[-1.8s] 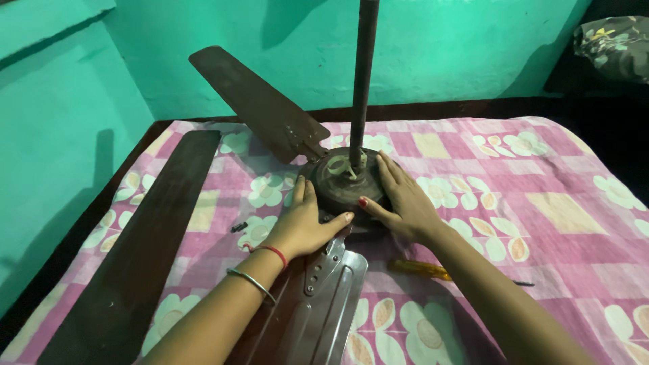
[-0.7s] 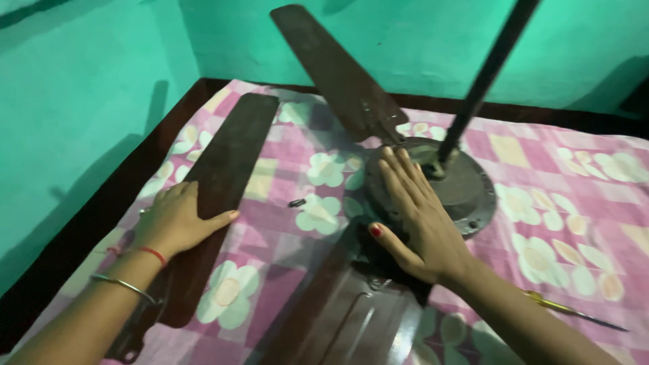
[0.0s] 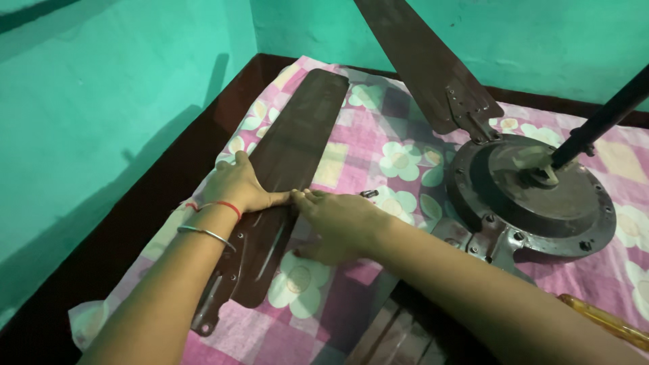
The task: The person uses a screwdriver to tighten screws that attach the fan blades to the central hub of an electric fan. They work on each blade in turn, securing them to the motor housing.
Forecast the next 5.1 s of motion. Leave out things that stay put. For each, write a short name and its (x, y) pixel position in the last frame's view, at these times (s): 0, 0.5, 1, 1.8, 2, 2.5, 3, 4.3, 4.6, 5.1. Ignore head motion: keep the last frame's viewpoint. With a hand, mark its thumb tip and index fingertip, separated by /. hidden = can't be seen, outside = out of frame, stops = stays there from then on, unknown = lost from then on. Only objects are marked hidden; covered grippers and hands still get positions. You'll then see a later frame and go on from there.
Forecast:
brown metal fan blade: (276, 188) (288, 170) (437, 76) outside outside outside outside outside stops
left hand: (295, 200)/(232, 154) (275, 150)/(239, 149) (324, 66)/(303, 129) outside outside (609, 259)/(615, 191) (588, 259)/(598, 195) (487, 198)/(476, 173) (370, 198)/(371, 178) (361, 199)/(367, 183)
right hand: (296, 255)/(297, 190) (332, 223)/(313, 158) (442, 155)/(401, 79) outside outside outside outside (628, 270)/(635, 212) (497, 224)/(489, 182) (386, 194)/(376, 191)

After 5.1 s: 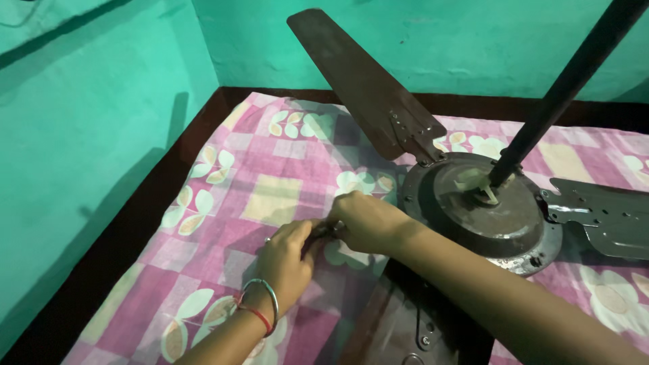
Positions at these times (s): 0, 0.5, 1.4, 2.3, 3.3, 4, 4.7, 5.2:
yellow-handled screwdriver: (557, 331) (557, 331) (570, 340) (561, 155) (588, 143) (644, 90) (607, 94) outside
small dark screw: (329, 227) (369, 215) (611, 224) hidden hidden hidden hidden hidden
left hand: (314, 242)/(318, 224) (313, 236)/(311, 219) (539, 335)/(533, 320) outside outside outside outside (647, 104)/outside
right hand: (340, 232)/(330, 229) (372, 220)/(374, 209) (615, 239)/(612, 219) (587, 218)/(588, 201) (557, 203)/(550, 193) (552, 201)/(552, 186) (541, 199)/(545, 192) (546, 201)/(551, 196)

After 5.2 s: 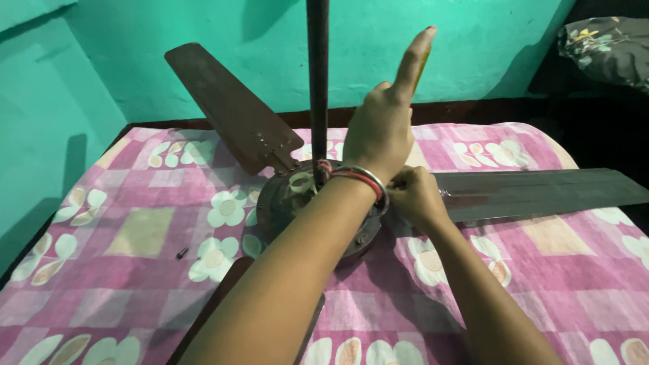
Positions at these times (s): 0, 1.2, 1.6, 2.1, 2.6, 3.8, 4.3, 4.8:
yellow-handled screwdriver: (420, 71) (406, 76) (404, 73) (402, 66) (402, 70) (409, 70) (403, 66) (403, 69)
left hand: (402, 102)/(425, 33) (415, 86)/(417, 27) (416, 83)/(418, 26) (410, 80)/(406, 25) (409, 79)/(400, 39) (416, 83)/(414, 38) (408, 78)/(409, 25) (412, 75)/(415, 22)
right hand: (383, 187)/(390, 183) (378, 187)/(374, 179) stops

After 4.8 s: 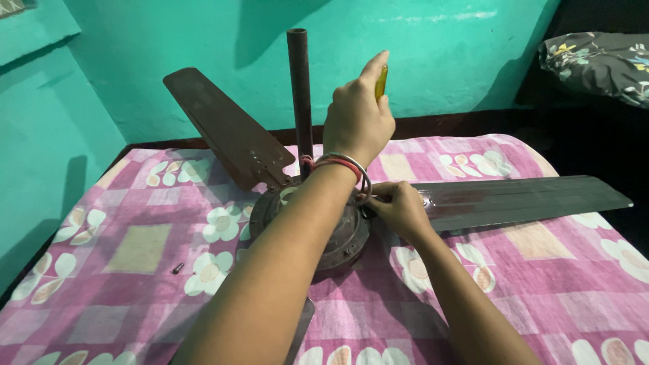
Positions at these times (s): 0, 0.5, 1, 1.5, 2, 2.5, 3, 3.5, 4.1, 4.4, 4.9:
brown metal fan blade: (502, 203) (502, 203) (502, 203) (502, 203) (502, 203) (502, 203) (502, 203) (495, 202) (520, 174) (521, 175) (525, 179)
left hand: (388, 94)/(387, 47) (381, 96)/(377, 61) (390, 94)/(387, 58) (383, 93)/(379, 50) (380, 96)/(375, 57) (383, 102)/(376, 61) (383, 103)/(383, 56) (382, 103)/(382, 56) (383, 104)/(383, 56) (383, 103)/(383, 55) (389, 104)/(388, 60)
right hand: (363, 197)/(360, 192) (363, 197)/(361, 192) (363, 197)/(361, 191) (361, 199)/(360, 192) (361, 199)/(361, 191) (361, 199)/(362, 190) (398, 175)/(398, 169) (481, 210)/(503, 205) (462, 187)/(468, 184) (461, 190)/(472, 183) (458, 194)/(472, 187)

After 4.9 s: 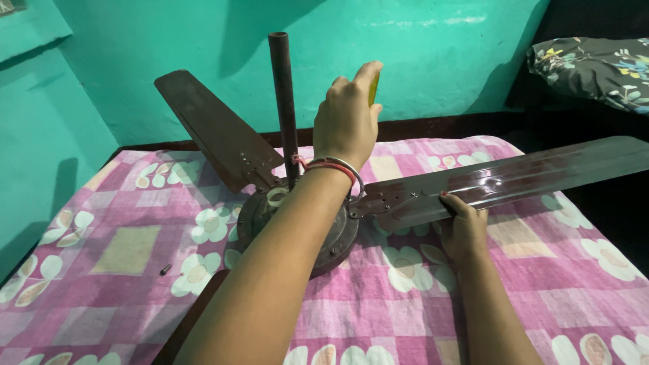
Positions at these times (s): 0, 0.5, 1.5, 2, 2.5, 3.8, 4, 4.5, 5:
yellow-handled screwdriver: (372, 93) (364, 93) (356, 90) (362, 94) (357, 95) (367, 95) (363, 92) stops
left hand: (376, 108)/(375, 65) (374, 102)/(367, 64) (365, 98)/(357, 57) (368, 107)/(359, 65) (366, 107)/(357, 66) (373, 109)/(366, 64) (368, 106)/(363, 59) stops

